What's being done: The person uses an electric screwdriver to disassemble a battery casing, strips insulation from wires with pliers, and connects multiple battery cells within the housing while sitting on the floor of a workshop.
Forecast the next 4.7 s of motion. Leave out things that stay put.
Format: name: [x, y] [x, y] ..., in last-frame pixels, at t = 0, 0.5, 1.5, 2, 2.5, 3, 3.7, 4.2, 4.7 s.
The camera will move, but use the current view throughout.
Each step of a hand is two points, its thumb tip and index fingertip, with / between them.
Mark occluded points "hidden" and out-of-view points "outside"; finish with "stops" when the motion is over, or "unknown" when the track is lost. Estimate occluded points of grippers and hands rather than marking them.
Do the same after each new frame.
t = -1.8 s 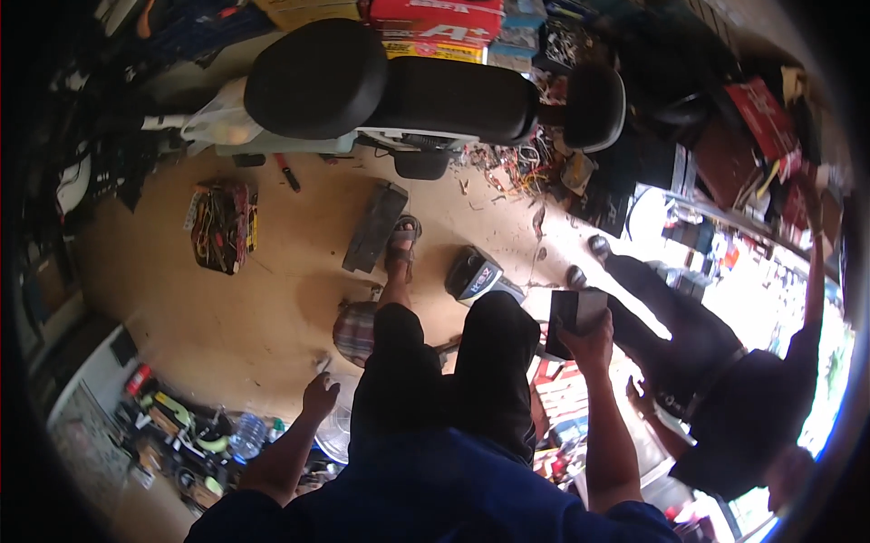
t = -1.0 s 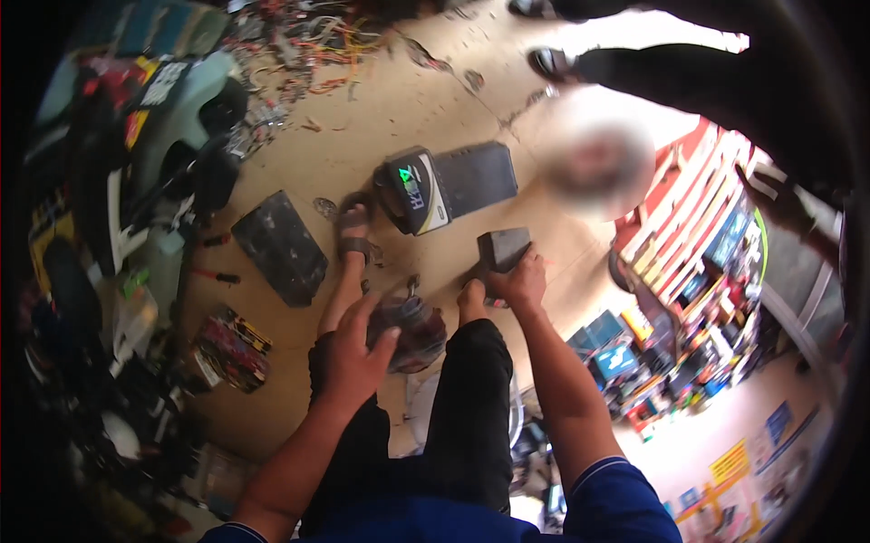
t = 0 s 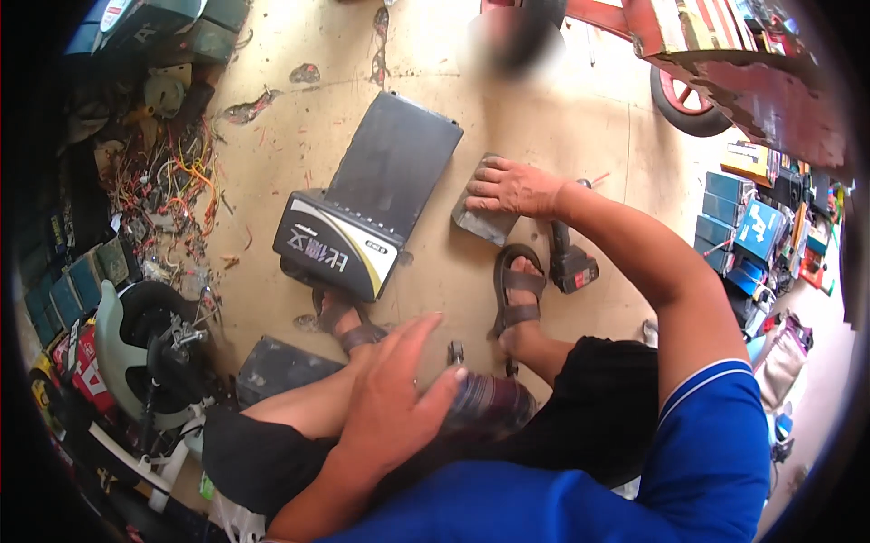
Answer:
small dark grey battery: [485, 206] [495, 183] [495, 183] [495, 183] [495, 183] [500, 184] [505, 187] stops
red and black cordless drill: [567, 248] [586, 253] [631, 247] stops
left hand: [454, 372]/[432, 317] [487, 265]/[453, 237] [461, 205]/[449, 194] [467, 255]/[458, 251] [460, 220]/[445, 196] [478, 218]/[461, 198] [479, 290]/[473, 260] [498, 320]/[493, 293] [506, 334]/[503, 342]
right hand: [497, 202]/[470, 198] [561, 234]/[582, 213] [559, 248]/[572, 228] [510, 288]/[529, 257] [520, 246]/[537, 214] [508, 215]/[526, 179] [508, 229]/[536, 190] unknown

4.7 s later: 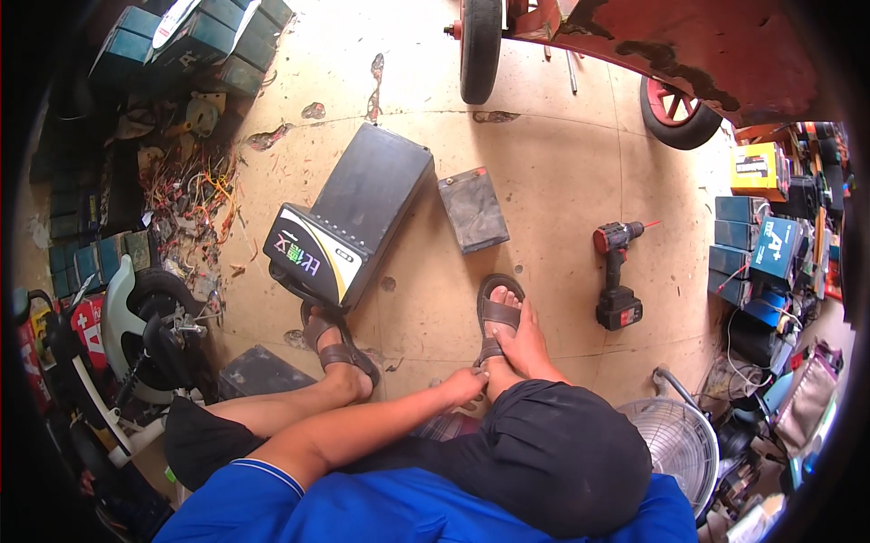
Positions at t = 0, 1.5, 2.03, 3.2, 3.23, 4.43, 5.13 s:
small dark grey battery: [473, 209] [473, 209] [473, 209] [473, 209] [473, 209] [482, 247] [220, 296]
left hand: [489, 372]/[488, 382] [314, 356]/[314, 300] [288, 348]/[284, 299] [218, 350]/[212, 278] [216, 355]/[209, 286] [196, 350]/[198, 315] [243, 292]/[271, 264]
right hand: [499, 328]/[529, 297] [656, 416]/[624, 384] [557, 433]/[569, 405] [583, 283]/[606, 250] [565, 278]/[592, 241] [477, 235]/[478, 228] [250, 322]/[238, 229]

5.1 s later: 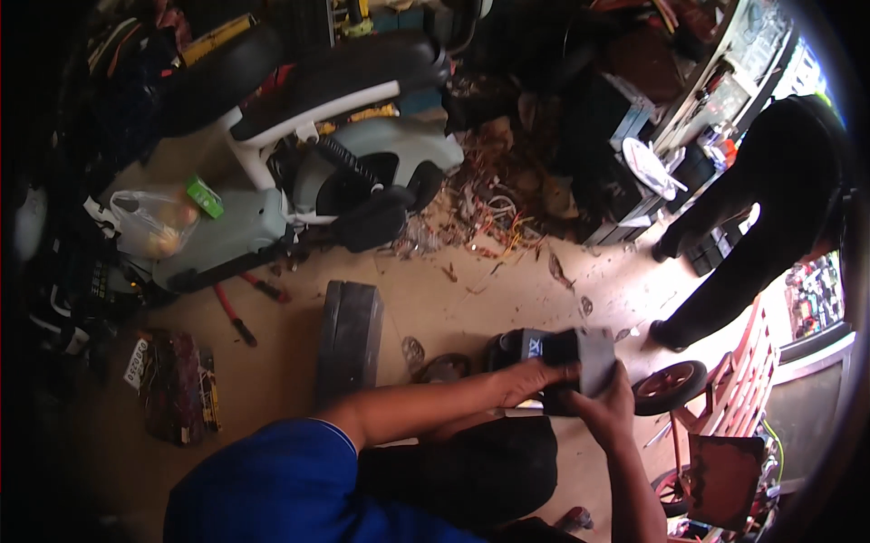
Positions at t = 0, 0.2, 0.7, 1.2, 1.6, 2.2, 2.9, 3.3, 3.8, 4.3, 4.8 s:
small dark grey battery: [578, 367] [511, 326] [451, 330] [448, 318] [441, 320] [441, 318] [450, 313] [450, 313] [448, 312] [447, 312] [456, 312]
left hand: [569, 373]/[569, 373] [525, 337]/[518, 320] [458, 328]/[452, 325] [452, 315]/[437, 307] [448, 322]/[436, 299] [450, 320]/[436, 297] [451, 308]/[449, 300] [452, 307]/[449, 298] [449, 305]/[446, 298] [448, 305]/[446, 298] [456, 309]/[454, 301]
right hand: [570, 393]/[606, 360] [502, 360]/[542, 333] [462, 359]/[489, 343] [484, 372]/[501, 361] [513, 373]/[527, 363] [498, 367]/[513, 355] [447, 397]/[455, 381] [430, 404]/[436, 391] [430, 403]/[436, 392] [429, 401]/[436, 390] [442, 338]/[475, 329]

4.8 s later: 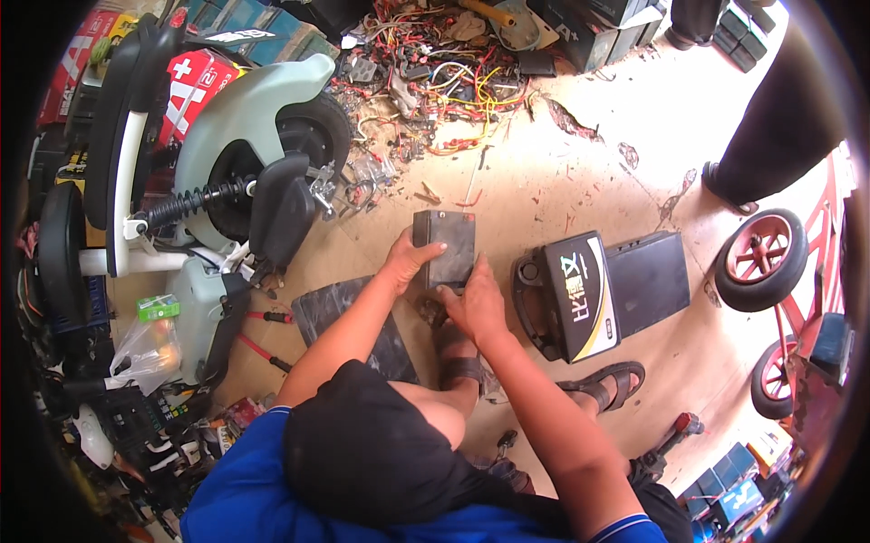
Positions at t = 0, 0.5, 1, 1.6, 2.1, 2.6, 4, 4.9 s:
small dark grey battery: [446, 248] [445, 234] [458, 205] [460, 203] [451, 71] outside hidden hidden
left hand: [444, 245]/[443, 228] [447, 240]/[449, 221] [354, 204]/[352, 168] [352, 213]/[356, 189] [361, 217]/[362, 197] [367, 211]/[365, 203] [394, 257]/[392, 218] [526, 244]/[516, 237]
right hand: [443, 291]/[484, 255] [429, 261]/[470, 235] [453, 240]/[484, 194] [452, 232]/[481, 187] [446, 68]/[464, 58] [262, 10]/[256, 2] [682, 379]/[684, 354] [664, 377]/[674, 368]

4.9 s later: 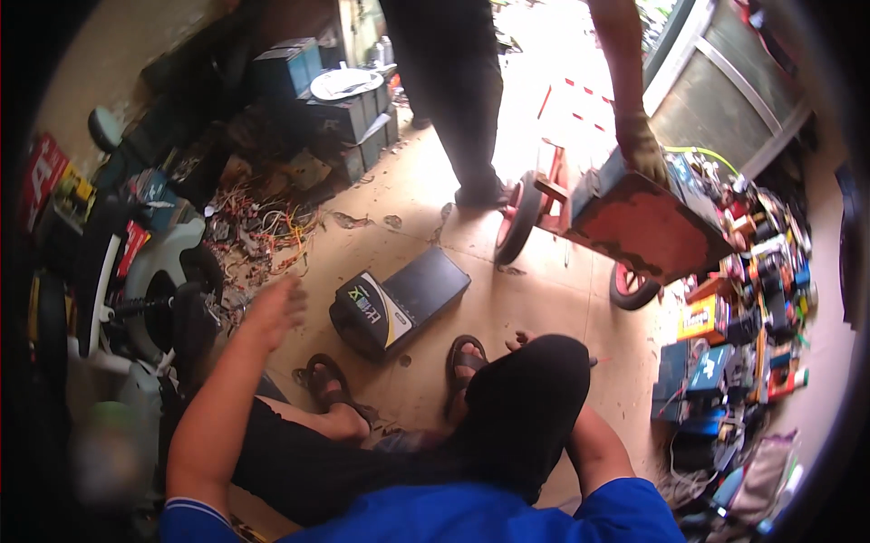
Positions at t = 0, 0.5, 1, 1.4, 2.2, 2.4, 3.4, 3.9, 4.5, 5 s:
black battery casing with logo label: [398, 303] [398, 315] [397, 320] [403, 333] [414, 329] [408, 332] [406, 330] [406, 327] stops
red and black cordless drill: hidden [540, 350] [540, 350] [571, 361] [473, 273] [427, 250] [392, 241] [393, 249] [403, 246] [392, 250]
left hand: [292, 274]/[300, 283] [327, 325]/[351, 320] [326, 315]/[347, 314] [322, 324]/[338, 328] [353, 334]/[348, 332] [352, 337]/[349, 333] [350, 339]/[348, 344] [350, 341]/[342, 348] [347, 342]/[340, 349] [348, 339]/[329, 353]
right hand: [502, 343]/[513, 336] [434, 252]/[450, 268] [438, 263]/[446, 276] [554, 377]/[575, 362] [482, 317]/[481, 298] [435, 297]/[433, 278] [409, 287]/[411, 276] [407, 287]/[411, 289] [409, 288]/[412, 286] [399, 293]/[397, 288]

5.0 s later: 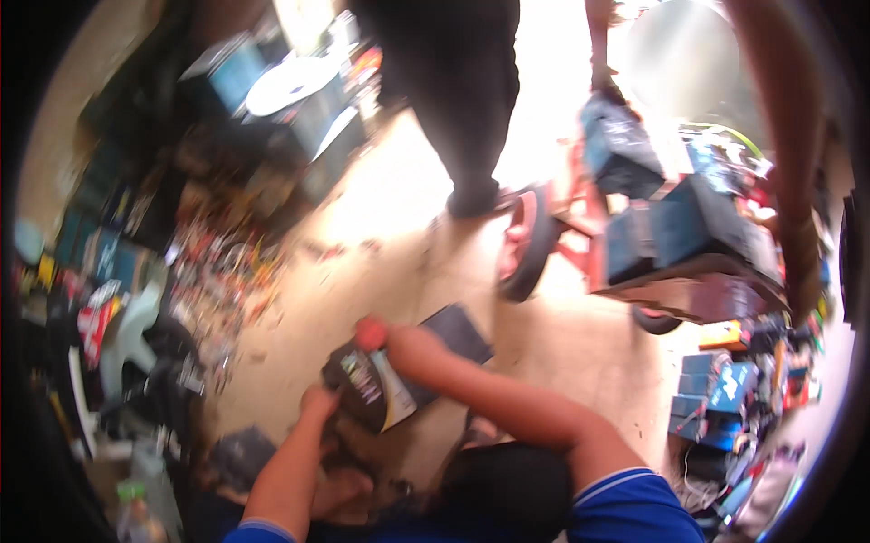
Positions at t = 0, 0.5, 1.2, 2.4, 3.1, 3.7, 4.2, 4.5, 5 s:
black battery casing with logo label: [402, 369] [403, 364] [404, 412] [398, 369] stops
red and black cordless drill: [375, 337] [376, 337] [354, 362] [357, 424] [312, 416] [293, 428] [302, 423] [308, 422] [307, 409]
left hand: [346, 385]/[328, 398] [349, 383]/[339, 395] [355, 458]/[340, 440] [349, 392]/[346, 395] [365, 385]/[359, 389] [364, 387]/[357, 393] [365, 384]/[360, 389] stops
right hand: [395, 354]/[393, 346] [392, 347]/[391, 341] [375, 358]/[381, 327] [359, 407]/[370, 388] [349, 396]/[362, 383] [334, 413]/[349, 398] [344, 413]/[356, 395] [348, 412]/[359, 396] [350, 395]/[366, 387]

